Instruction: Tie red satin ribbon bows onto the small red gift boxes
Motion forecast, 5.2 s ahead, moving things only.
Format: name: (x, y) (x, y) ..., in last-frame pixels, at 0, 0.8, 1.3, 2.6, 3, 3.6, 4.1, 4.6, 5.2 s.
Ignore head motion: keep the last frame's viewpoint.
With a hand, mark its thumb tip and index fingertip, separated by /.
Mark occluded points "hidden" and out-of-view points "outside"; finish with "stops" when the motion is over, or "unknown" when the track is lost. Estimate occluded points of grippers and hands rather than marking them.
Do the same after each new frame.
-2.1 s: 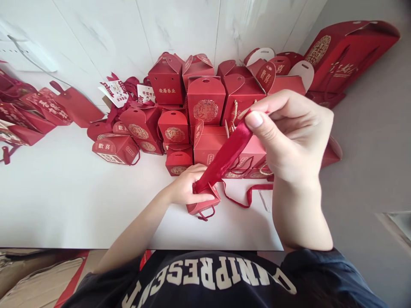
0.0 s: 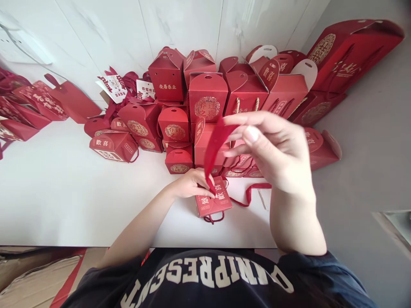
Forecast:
small red gift box with cord handle: (213, 198) (211, 208) (206, 198) (204, 201) (206, 200) (207, 201) (207, 202) (206, 201) (210, 195)
red satin ribbon: (214, 151) (188, 191) (186, 187) (183, 184) (194, 178) (200, 182) (197, 176) (203, 175) (210, 198)
left hand: (217, 199)/(216, 196) (216, 199)/(213, 202) (211, 196)/(215, 191) (198, 191)/(199, 196) (205, 186)/(206, 196) (204, 189)/(208, 199) (211, 186)/(209, 199) (212, 183)/(209, 197) (213, 187)/(214, 195)
right hand: (242, 136)/(228, 131) (215, 199)/(219, 196) (212, 200)/(218, 195) (203, 196)/(207, 193) (207, 188)/(207, 185) (201, 173)/(196, 178) (210, 185)/(207, 173) (215, 183)/(214, 172) (217, 236)/(214, 238)

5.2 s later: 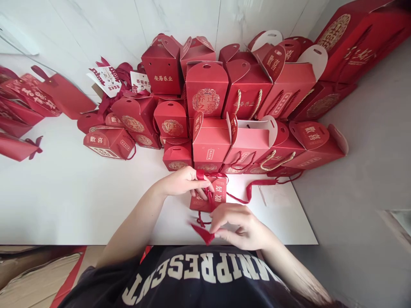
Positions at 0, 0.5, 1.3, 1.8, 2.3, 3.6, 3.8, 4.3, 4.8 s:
red satin ribbon: (209, 197) (213, 204) (205, 189) (205, 187) (207, 184) (210, 184) (210, 185) (209, 190) (202, 193)
left hand: (212, 185)/(213, 193) (211, 197)/(210, 197) (202, 185)/(205, 188) (204, 185)/(206, 188) (206, 187)/(207, 189) (205, 189)/(206, 191) (206, 190)/(205, 192) (190, 188)/(191, 192) (166, 176)/(159, 186)
right hand: (216, 236)/(213, 238) (217, 253)/(216, 251) (218, 186)/(213, 186) (215, 189)/(214, 184) (218, 187)/(214, 185) (221, 188)/(230, 197) (218, 193)/(225, 202) (224, 190)/(233, 199) (228, 189)/(236, 198)

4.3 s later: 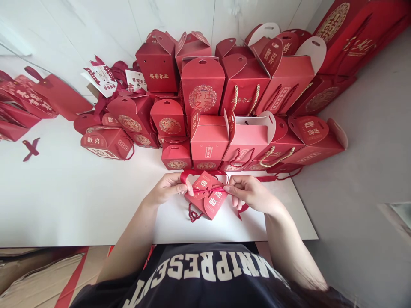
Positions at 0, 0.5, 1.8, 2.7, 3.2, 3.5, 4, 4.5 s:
red satin ribbon: (208, 188) (202, 191) (205, 190) (205, 184) (199, 184) (203, 183) stops
left hand: (189, 187)/(191, 191) (165, 175)/(159, 185) (190, 197)/(190, 198) (206, 191)/(205, 181) (207, 191)/(202, 187) (206, 185)/(204, 186) (207, 184)/(202, 180) (206, 185)/(203, 182)
right hand: (224, 188)/(233, 197) (227, 186)/(235, 196) (220, 188)/(231, 195) (223, 188)/(223, 193) (207, 184)/(199, 181) (210, 180)/(209, 172) (211, 183)/(211, 177) (213, 180)/(214, 173)

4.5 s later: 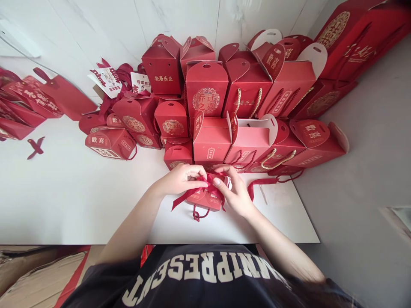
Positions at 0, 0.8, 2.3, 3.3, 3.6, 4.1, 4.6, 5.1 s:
left hand: (207, 186)/(205, 183) (199, 190)/(189, 189) (210, 184)/(210, 184) (200, 183)/(189, 192) (200, 189)/(190, 196) (196, 184)/(190, 190) (197, 207)/(194, 204) (196, 172)/(194, 169)
right hand: (215, 180)/(216, 174) (217, 184)/(230, 199) (220, 183)/(232, 190) (217, 181)/(225, 187) (219, 178)/(229, 186) stops

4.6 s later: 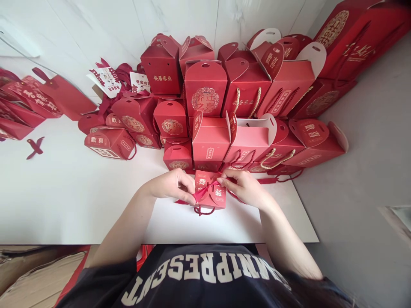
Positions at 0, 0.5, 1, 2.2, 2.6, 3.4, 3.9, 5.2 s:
left hand: (196, 207)/(193, 204) (195, 172)/(193, 169) (203, 184)/(200, 190) (190, 194)/(185, 200) (199, 199)/(200, 198) (207, 187)/(211, 181) (206, 186)/(209, 181) (209, 188)/(209, 182)
right hand: (220, 179)/(229, 187) (221, 178)/(229, 188) (219, 180)/(226, 187) (221, 180)/(226, 188) (220, 178)/(225, 186) (217, 187)/(209, 188) (212, 187)/(212, 191) (213, 183)/(219, 189)

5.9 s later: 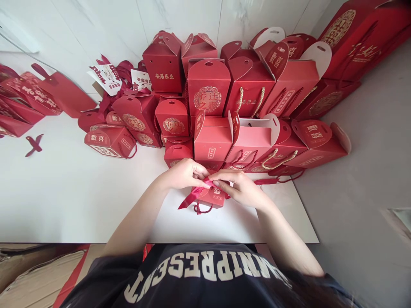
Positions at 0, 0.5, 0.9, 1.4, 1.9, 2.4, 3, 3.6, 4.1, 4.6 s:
red satin ribbon: (203, 187) (204, 187) (205, 187) (206, 186) (206, 187) (207, 190) (211, 185) (212, 190) stops
left hand: (211, 189)/(212, 185) (211, 182)/(211, 182) (212, 184)/(208, 181) (211, 184)/(206, 180) (211, 186)/(203, 182) (210, 181)/(202, 179) (207, 183)/(210, 182) (203, 186)/(207, 186) (204, 186)/(199, 189) (203, 182)/(200, 189)
right hand: (216, 182)/(204, 183) (214, 185)/(207, 177) (217, 178)/(215, 182) (213, 178)/(211, 177) (212, 184)/(211, 183) (218, 185)/(209, 187) (217, 182)/(215, 182) (212, 182)/(210, 185) (212, 184)/(209, 182) (213, 182)/(213, 187)

